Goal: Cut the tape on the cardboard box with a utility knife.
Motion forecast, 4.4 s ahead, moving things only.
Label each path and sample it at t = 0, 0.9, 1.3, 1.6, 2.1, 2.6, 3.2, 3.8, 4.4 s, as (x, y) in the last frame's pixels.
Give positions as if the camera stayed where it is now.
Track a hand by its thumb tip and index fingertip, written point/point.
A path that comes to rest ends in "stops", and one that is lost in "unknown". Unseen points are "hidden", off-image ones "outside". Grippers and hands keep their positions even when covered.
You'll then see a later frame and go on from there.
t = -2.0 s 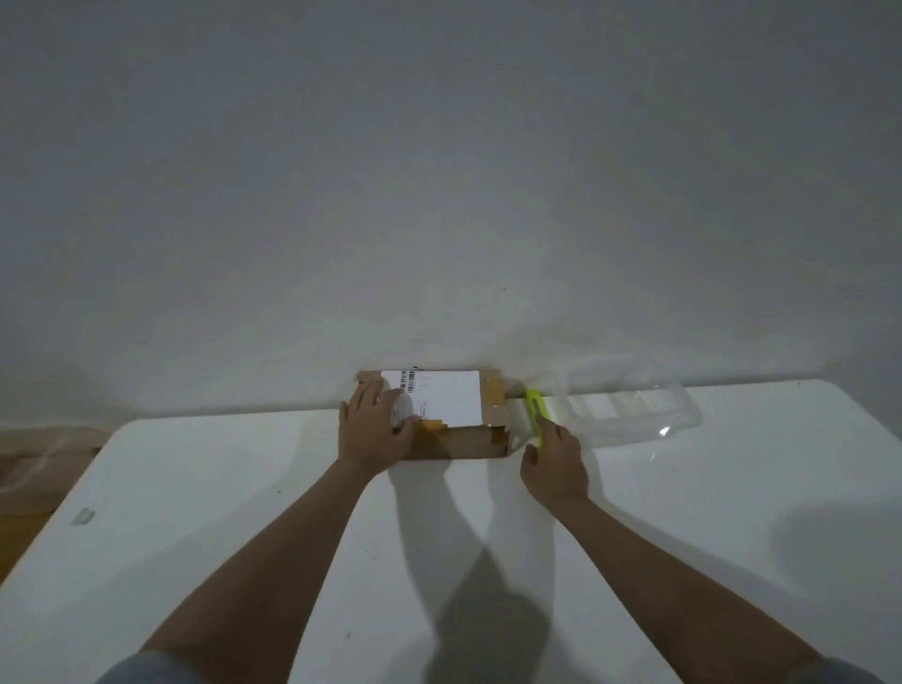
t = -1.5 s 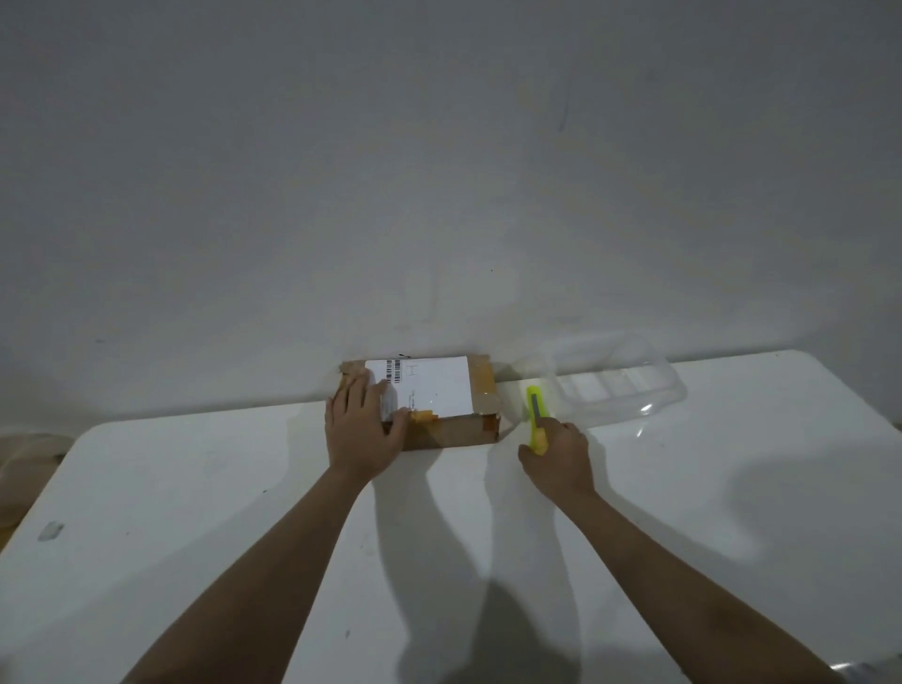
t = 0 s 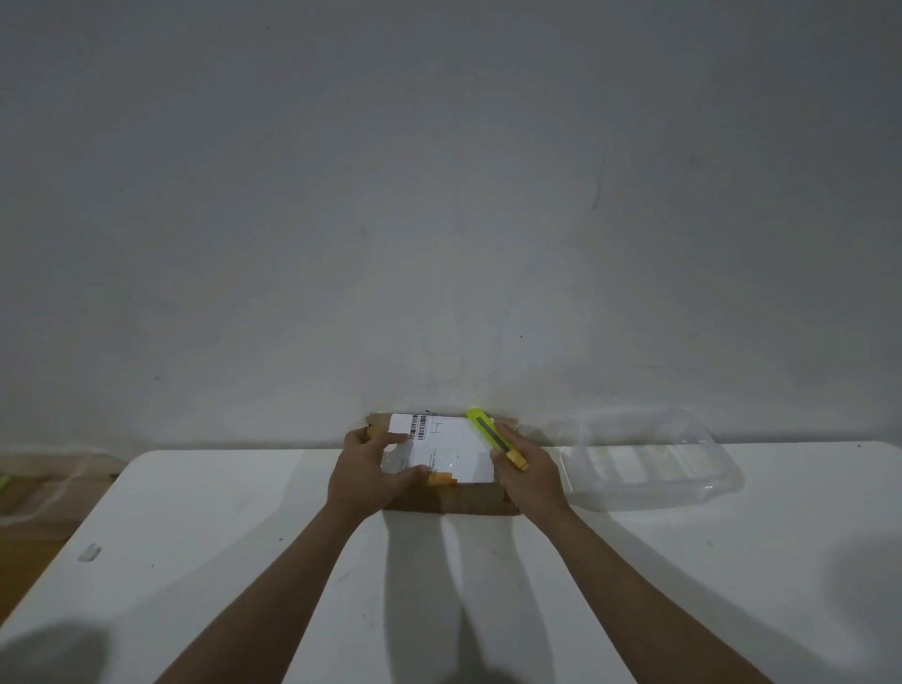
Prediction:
cardboard box with white label: (445, 461) (457, 532) (481, 605) (489, 609) stops
yellow-green utility knife: (498, 439) (521, 512) (556, 591) (569, 596) (646, 586) (662, 631) (664, 638) (661, 668) (666, 652)
left hand: (424, 470)/(401, 435) (442, 545)/(409, 488) (468, 625)/(429, 554) (471, 620)/(432, 554) (562, 601)/(551, 533) stops
right hand: (492, 451)/(497, 423) (514, 527)/(523, 481) (546, 599)/(549, 547) (575, 602)/(563, 554) (630, 590)/(631, 570) (657, 627)/(648, 588) (656, 625)/(652, 597) (642, 629)/(629, 584) (659, 635)/(633, 581)

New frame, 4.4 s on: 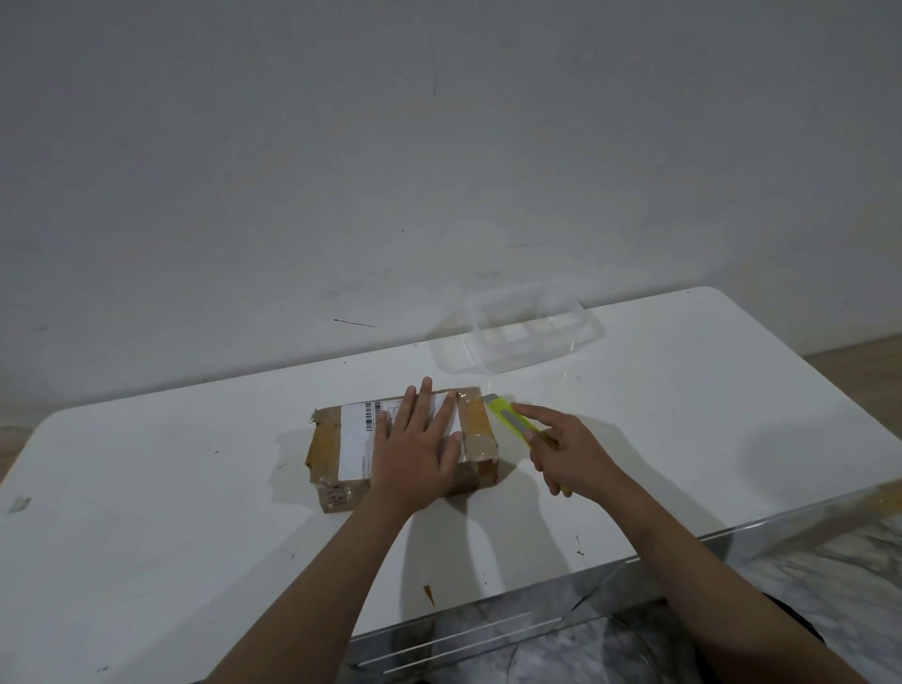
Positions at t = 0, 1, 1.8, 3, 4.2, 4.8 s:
yellow-green utility knife: (524, 429) (537, 455) (510, 441) (485, 448) (477, 446) (479, 454)
left hand: (455, 431)/(449, 391) (456, 432)/(450, 391) (438, 426)/(437, 387) (416, 448)/(391, 407) stops
right hand: (529, 431)/(510, 401) (545, 463)/(521, 433) (510, 432)/(503, 434) (489, 439)/(482, 426) (487, 449)/(473, 434) (486, 456)/(474, 443)

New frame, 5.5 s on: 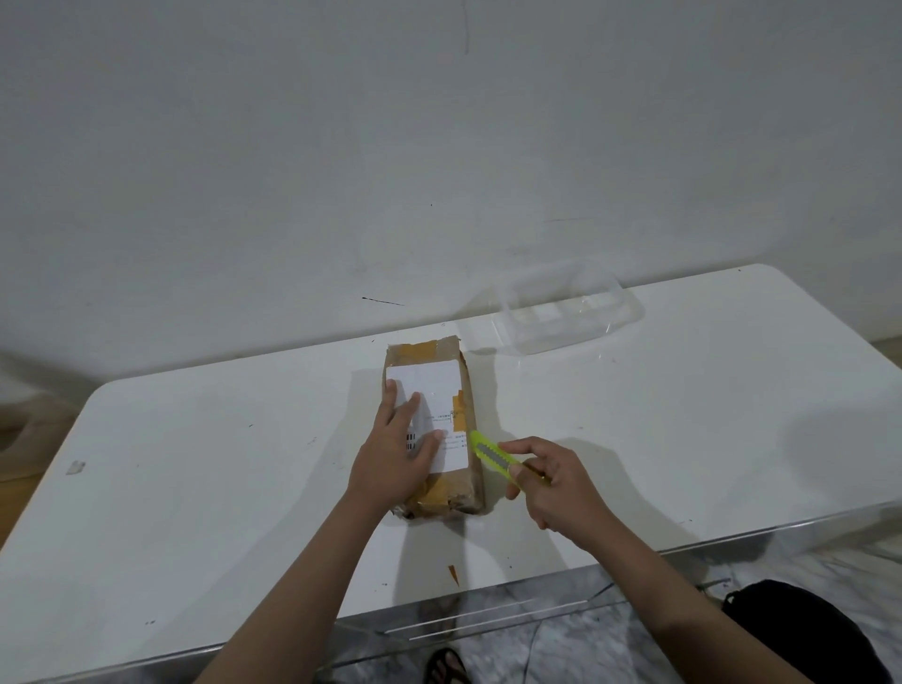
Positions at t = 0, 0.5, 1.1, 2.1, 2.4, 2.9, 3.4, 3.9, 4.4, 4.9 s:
cardboard box with white label: (431, 427) (431, 427) (433, 421) (417, 409) stops
yellow-green utility knife: (507, 464) (531, 478) (525, 469) (550, 446) (545, 426) (540, 391) (535, 393) (534, 390) (522, 394) (518, 394)
left hand: (439, 425)/(417, 385) (442, 423)/(416, 385) (434, 430)/(430, 393) (470, 423)/(439, 405) (473, 418)/(454, 388) (474, 419)/(474, 377) stops
right hand: (512, 459)/(497, 447) (542, 482)/(530, 464) (525, 461)/(524, 453) (556, 444)/(547, 432) (554, 423)/(548, 413) (546, 402)/(538, 387) (543, 396)/(536, 379) (538, 395)/(535, 394) (532, 405)/(529, 404) (530, 405)/(528, 405)

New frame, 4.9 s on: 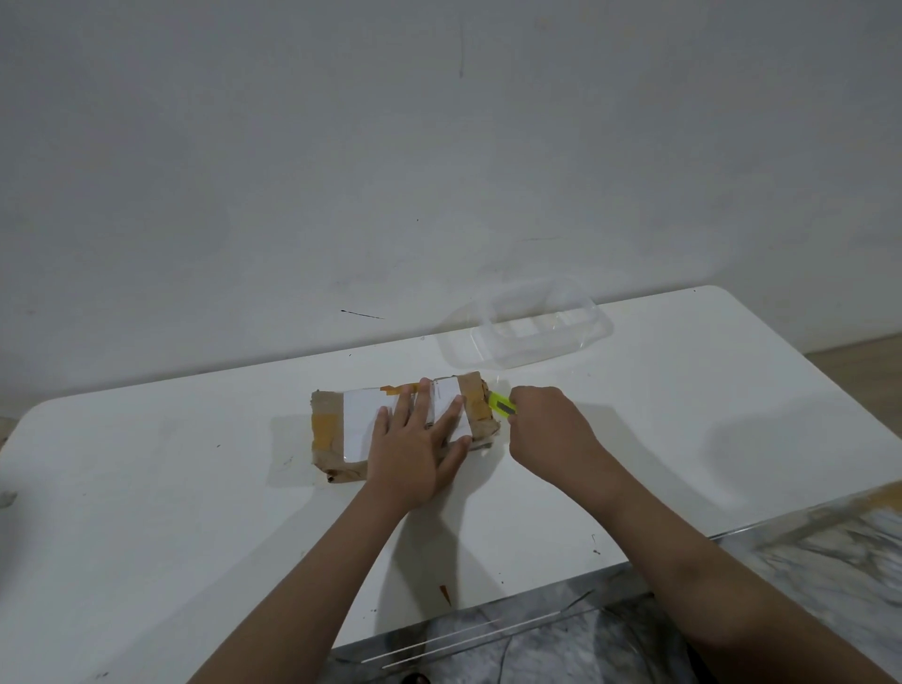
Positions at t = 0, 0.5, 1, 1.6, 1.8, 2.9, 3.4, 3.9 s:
yellow-green utility knife: (510, 409) (513, 412) (522, 424) (533, 406) (526, 411) (539, 408) (534, 397) (519, 395)
right hand: (522, 419)/(521, 420) (525, 424)/(522, 423) (532, 432)/(532, 436) (538, 407)/(532, 396) (527, 410)/(523, 398) (545, 417)/(535, 405) (537, 400)/(532, 387) (527, 405)/(517, 389)

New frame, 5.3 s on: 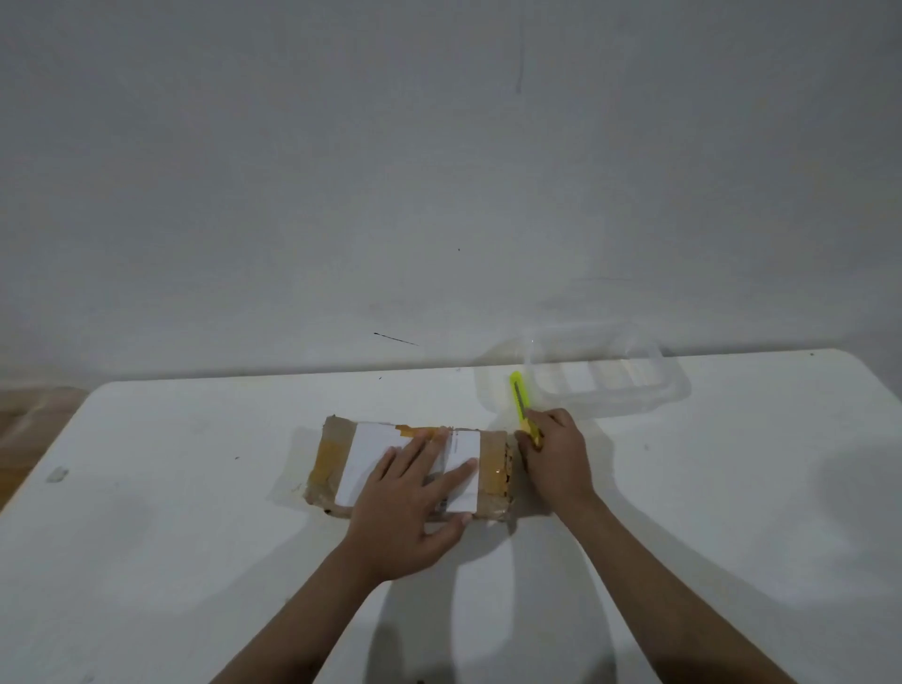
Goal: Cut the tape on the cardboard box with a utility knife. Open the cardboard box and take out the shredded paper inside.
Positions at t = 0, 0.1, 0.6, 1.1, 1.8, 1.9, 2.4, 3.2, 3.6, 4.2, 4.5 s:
cardboard box with white label: (411, 470) (411, 470) (411, 470) (408, 469) (410, 477) (409, 474) (410, 442) (411, 449) (403, 452) (393, 443) (395, 440)
yellow-green utility knife: (526, 409) (526, 407) (514, 394) stops
bunch of shredded paper: hidden hidden hidden hidden hidden hidden hidden (437, 456) (386, 446) stops
left hand: (467, 510)/(474, 454) (466, 510)/(474, 453) (467, 511)/(474, 456) (437, 484)/(439, 435) (427, 503)/(407, 449) (421, 504)/(401, 445) (349, 467)/(349, 451) (378, 469)/(334, 428) (364, 433)/(277, 402) (355, 430)/(322, 381) (347, 415)/(334, 388)
right hand: (524, 435)/(524, 417) (522, 430)/(527, 420) (544, 448)/(528, 426) (475, 466)/(463, 443) (431, 423)/(417, 393) (431, 428)/(421, 400) (468, 448)/(468, 428) (470, 431)/(478, 414) (462, 411)/(487, 359) (442, 421)/(451, 366) (425, 383)/(431, 352)

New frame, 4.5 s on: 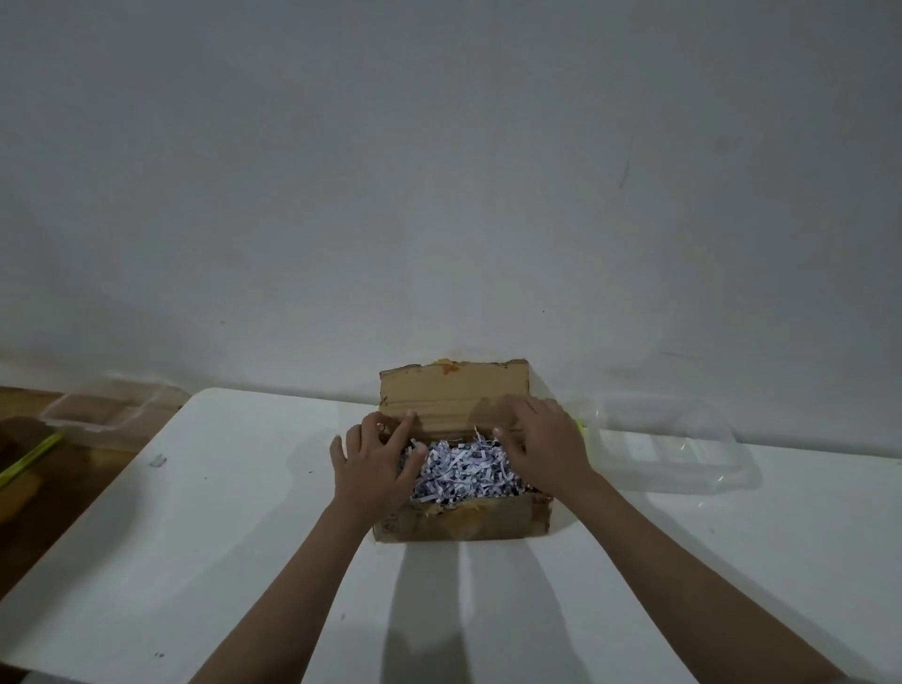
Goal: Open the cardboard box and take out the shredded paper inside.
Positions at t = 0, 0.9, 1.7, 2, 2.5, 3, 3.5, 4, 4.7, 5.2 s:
cardboard box with white label: (459, 478) (463, 499) stops
bunch of shredded paper: (464, 470) (464, 470) (464, 470) (464, 470) (453, 482) (452, 489) (460, 489) stops
left hand: (422, 445)/(410, 419) (418, 450)/(427, 441) (407, 447)/(429, 446) (406, 443)/(426, 424) (442, 445)/(445, 441) (453, 460)/(455, 460) (453, 509)/(455, 462) (458, 503)/(456, 466) (452, 523)/(454, 481) (451, 530)/(463, 485)
right hand: (497, 426)/(505, 399) (516, 451)/(508, 430) (518, 449)/(505, 435) (517, 447)/(504, 429) (467, 487)/(475, 454) (468, 495)/(478, 456) (463, 500)/(471, 463) (465, 506)/(470, 477) (463, 510)/(466, 478) (463, 518)/(464, 481)

